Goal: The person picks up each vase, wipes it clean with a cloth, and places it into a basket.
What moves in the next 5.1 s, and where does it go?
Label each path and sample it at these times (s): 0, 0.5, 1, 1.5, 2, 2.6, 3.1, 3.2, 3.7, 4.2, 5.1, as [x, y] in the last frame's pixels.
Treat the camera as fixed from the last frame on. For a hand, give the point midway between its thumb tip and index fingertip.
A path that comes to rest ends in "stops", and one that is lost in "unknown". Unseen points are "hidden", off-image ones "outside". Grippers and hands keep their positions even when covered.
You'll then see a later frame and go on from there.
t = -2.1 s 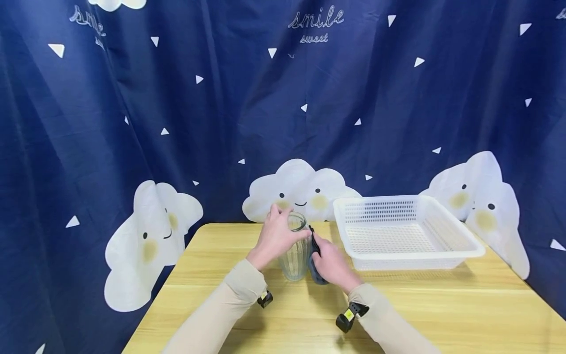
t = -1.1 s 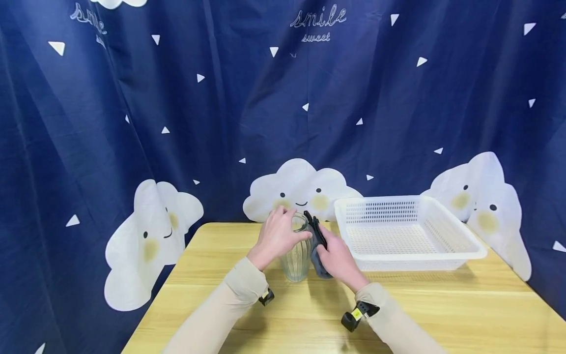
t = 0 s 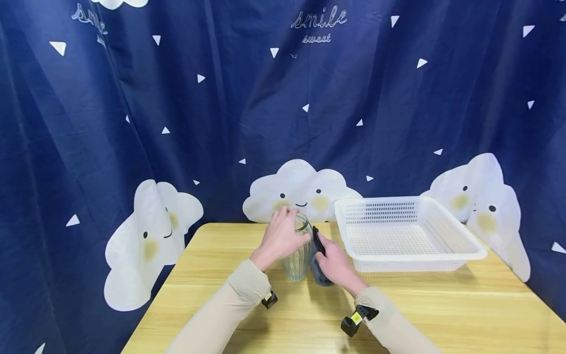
dark gray cloth: [317, 258] [315, 259] [315, 272] [319, 247] [316, 264] [316, 262] [317, 241] [317, 245] [316, 272] [318, 242] [315, 271]
right hand: [317, 242] [315, 243] [312, 254] [318, 234] [315, 245] [315, 243] [318, 228] [317, 233] [312, 254] [320, 230] [313, 254]

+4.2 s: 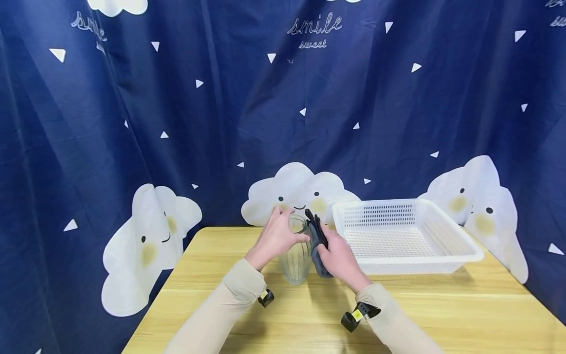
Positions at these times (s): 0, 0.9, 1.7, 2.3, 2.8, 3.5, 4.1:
dark gray cloth: [316, 245] [313, 273] [316, 243] [313, 275] [315, 258] [315, 261] [314, 271]
right hand: [318, 232] [311, 257] [318, 231] [313, 257] [315, 241] [314, 247] [313, 252]

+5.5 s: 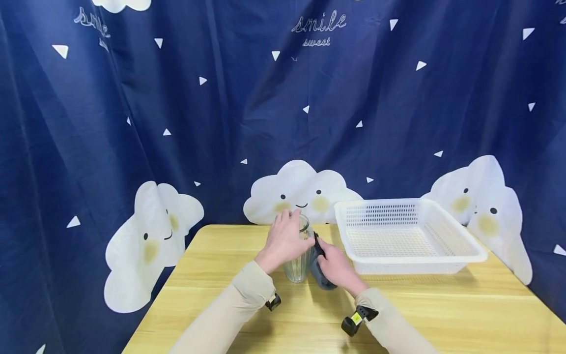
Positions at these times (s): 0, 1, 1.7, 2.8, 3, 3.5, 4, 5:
dark gray cloth: [317, 263] [314, 271] [320, 249] [318, 258] [320, 245] [318, 256] [317, 267] [314, 274]
right hand: [317, 246] [314, 254] [322, 236] [319, 242] [322, 231] [317, 242] [315, 251] [313, 257]

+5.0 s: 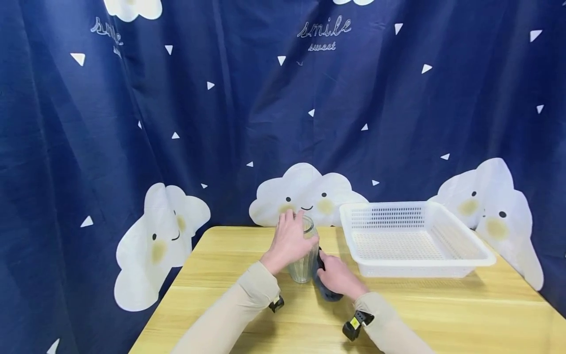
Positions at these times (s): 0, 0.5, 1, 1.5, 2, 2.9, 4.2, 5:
dark gray cloth: [319, 275] [323, 250] [322, 256] [321, 273] [324, 245] [319, 274] [324, 242] [323, 265]
right hand: [318, 259] [325, 236] [322, 244] [320, 257] [326, 232] [319, 258] [323, 231] [320, 254]

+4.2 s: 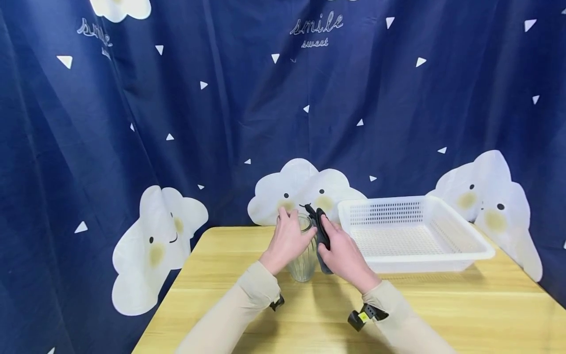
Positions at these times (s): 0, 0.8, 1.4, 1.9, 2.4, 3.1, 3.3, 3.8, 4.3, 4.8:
dark gray cloth: [321, 240] [322, 263] [322, 271] [323, 252] [322, 263] [322, 267] [324, 258] [323, 256] [322, 274] [323, 254]
right hand: [320, 229] [319, 253] [320, 258] [323, 238] [321, 245] [320, 252] [322, 243] [321, 244] [319, 259] [322, 242]

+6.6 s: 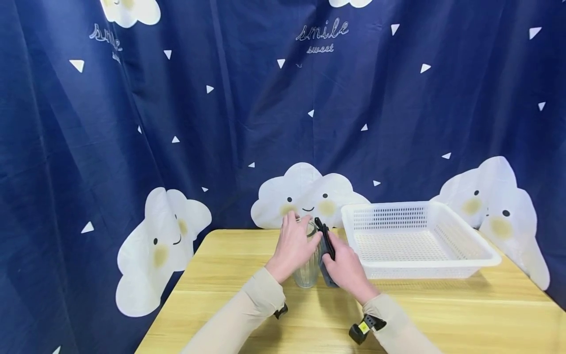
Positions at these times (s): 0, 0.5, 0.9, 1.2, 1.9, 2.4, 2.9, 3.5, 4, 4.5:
dark gray cloth: [325, 254] [324, 275] [325, 270] [325, 246] [323, 275] [325, 245] [325, 272] [326, 260] [324, 254] [323, 276]
right hand: [325, 242] [320, 260] [322, 252] [326, 235] [321, 259] [327, 233] [323, 256] [326, 245] [325, 242] [322, 261]

